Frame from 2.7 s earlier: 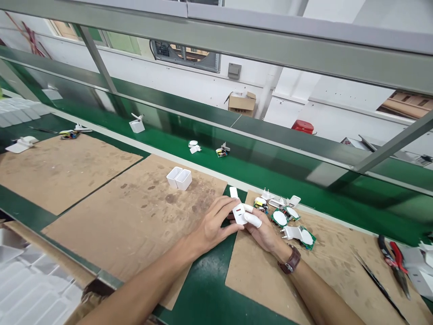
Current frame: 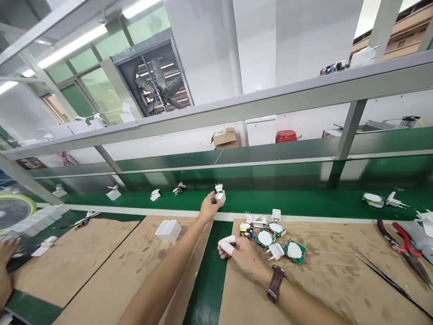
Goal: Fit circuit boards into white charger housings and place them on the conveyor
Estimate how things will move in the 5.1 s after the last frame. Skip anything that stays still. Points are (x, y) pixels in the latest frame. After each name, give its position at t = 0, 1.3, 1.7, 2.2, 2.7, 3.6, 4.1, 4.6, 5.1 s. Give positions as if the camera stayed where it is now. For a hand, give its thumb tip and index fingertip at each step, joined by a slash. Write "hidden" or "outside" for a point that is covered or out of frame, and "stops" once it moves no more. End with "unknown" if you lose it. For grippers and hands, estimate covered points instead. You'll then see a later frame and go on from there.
white charger housing: (220, 196) (224, 185) (137, 203) stops
white charger housing: (173, 230) (173, 230) (173, 230) (173, 232) (216, 245) (218, 248) (217, 247) (215, 246) (213, 248)
circuit board with white plug: (246, 230) (246, 230) (246, 230) (246, 230) (244, 232) (237, 247) (234, 251) (236, 252) (215, 248)
left hand: (224, 202)/(218, 192) (216, 184)/(212, 183) (186, 188)/(182, 185) (177, 239)/(174, 217) (220, 256)/(222, 234) (221, 261)/(219, 231) (221, 260)/(218, 230) (219, 259)/(216, 231) (217, 256)/(215, 233)
right hand: (217, 243)/(218, 251) (213, 255)/(210, 251) (215, 258)/(212, 259) (218, 263)/(213, 264) (249, 241)/(239, 233) (233, 257)/(239, 246) (240, 264)/(231, 244) (246, 259)/(233, 246) (227, 259)/(211, 238)

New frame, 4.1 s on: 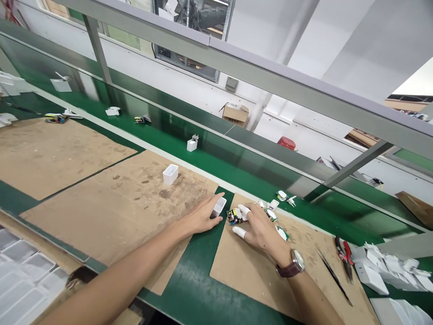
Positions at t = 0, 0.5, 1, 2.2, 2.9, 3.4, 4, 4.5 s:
circuit board with white plug: (235, 216) (234, 217) (231, 207) (231, 207) (232, 208) (231, 208) (231, 207) (218, 199)
left hand: (220, 218)/(225, 194) (219, 216)/(223, 194) (219, 214)/(226, 195) (217, 214)/(226, 200) (220, 214)/(228, 200) (221, 214)/(228, 199) (222, 209)/(228, 197) (223, 207)/(222, 193)
right hand: (238, 226)/(236, 209) (243, 225)/(234, 211) (239, 219)/(236, 198) (242, 219)/(237, 196) (243, 219)/(236, 197) (243, 219)/(236, 197) (229, 220)/(228, 199) (238, 214)/(233, 201)

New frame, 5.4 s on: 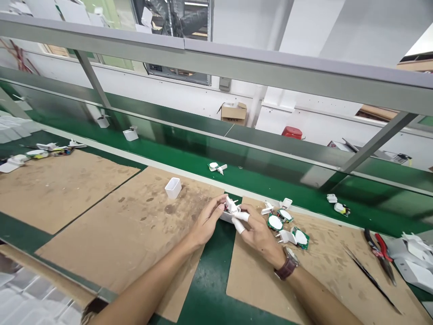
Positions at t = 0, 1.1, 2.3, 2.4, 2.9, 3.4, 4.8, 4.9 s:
white charger housing: (229, 215) (211, 215) hidden hidden (219, 207) (231, 214) (231, 219) (231, 219)
circuit board with white plug: (214, 166) (204, 161) (288, 210) (285, 212) stops
left hand: (222, 204)/(228, 196) (217, 165)/(216, 168) (296, 228)/(300, 222) (289, 210)/(290, 205) (243, 220)/(233, 194) (241, 221)/(242, 202) (233, 208)/(234, 207) (233, 208)/(234, 203)
right hand: (238, 221)/(230, 214) (235, 221)/(230, 218) (239, 201)/(237, 198) (237, 212)/(238, 209) (242, 213)/(239, 205) (244, 217)/(238, 211) (243, 222)/(242, 212) (241, 222)/(243, 210)

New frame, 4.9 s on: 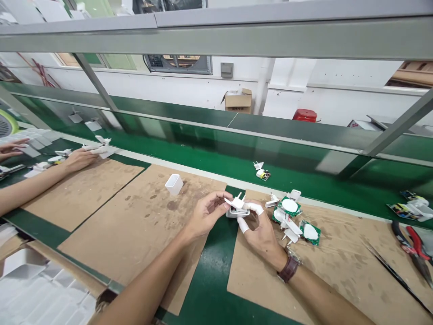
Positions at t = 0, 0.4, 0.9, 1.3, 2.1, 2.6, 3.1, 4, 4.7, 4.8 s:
white charger housing: (237, 211) (210, 215) (234, 195) (225, 158) (129, 153) stops
white charger housing: (174, 184) (174, 184) (174, 184) (174, 184) (216, 199) (230, 207) (225, 213) stops
circuit board with white plug: (290, 207) (290, 207) (290, 207) (290, 207) (290, 207) (287, 205) (248, 234) (244, 217) (237, 212) (237, 212)
left hand: (230, 205)/(232, 199) (237, 217)/(238, 195) (227, 196)/(225, 185) (218, 165)/(216, 155) (217, 201)/(218, 187) (233, 214)/(231, 190) (227, 220)/(233, 199) (233, 224)/(233, 203) (227, 219)/(232, 201) (227, 219)/(232, 201)
right hand: (240, 218)/(242, 206) (244, 210)/(244, 201) (237, 217)/(232, 211) (234, 219)/(229, 214) (236, 231)/(232, 224) (301, 220)/(292, 214) (266, 230)/(268, 232) (255, 229)/(242, 208) (246, 223)/(237, 200) (246, 223)/(237, 200)

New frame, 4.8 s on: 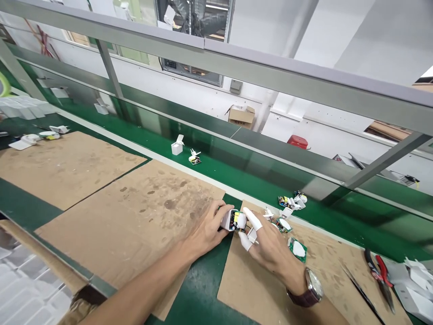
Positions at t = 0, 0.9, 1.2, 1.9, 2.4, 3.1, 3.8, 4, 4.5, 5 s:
white charger housing: (228, 220) (229, 220) (228, 220) (231, 224) (227, 223) (225, 222) (234, 216) (233, 219) (228, 215) (229, 201)
circuit board with white plug: (238, 219) (238, 220) (238, 220) (236, 224) (227, 213) (227, 217) hidden hidden hidden hidden
left hand: (225, 225)/(234, 208) (225, 224)/(234, 209) (226, 225)/(234, 209) (229, 232)/(237, 214) (228, 213)/(227, 198) (223, 205)/(224, 191) (237, 233)/(232, 202) (238, 228)/(237, 207) (233, 222)/(230, 203) (230, 207)/(222, 192)
right hand: (246, 231)/(243, 207) (248, 230)/(245, 206) (248, 230)/(244, 206) (238, 238)/(237, 209) (238, 232)/(228, 218) (230, 228)/(223, 224) (238, 217)/(234, 210) (236, 219)/(228, 220) (237, 217)/(229, 215) (230, 211)/(229, 208)

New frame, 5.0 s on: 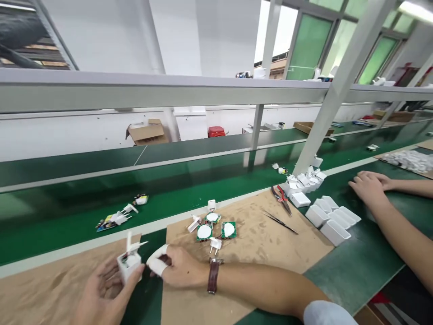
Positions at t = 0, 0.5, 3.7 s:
white charger housing: (129, 265) (142, 237) (116, 208)
circuit board with white plug: (282, 171) (282, 171) (221, 177)
left hand: (140, 267)/(126, 255) (152, 240)/(134, 226) (217, 184)/(212, 174)
right hand: (140, 273)/(140, 268) (145, 291)/(144, 300) (145, 289)/(150, 277)

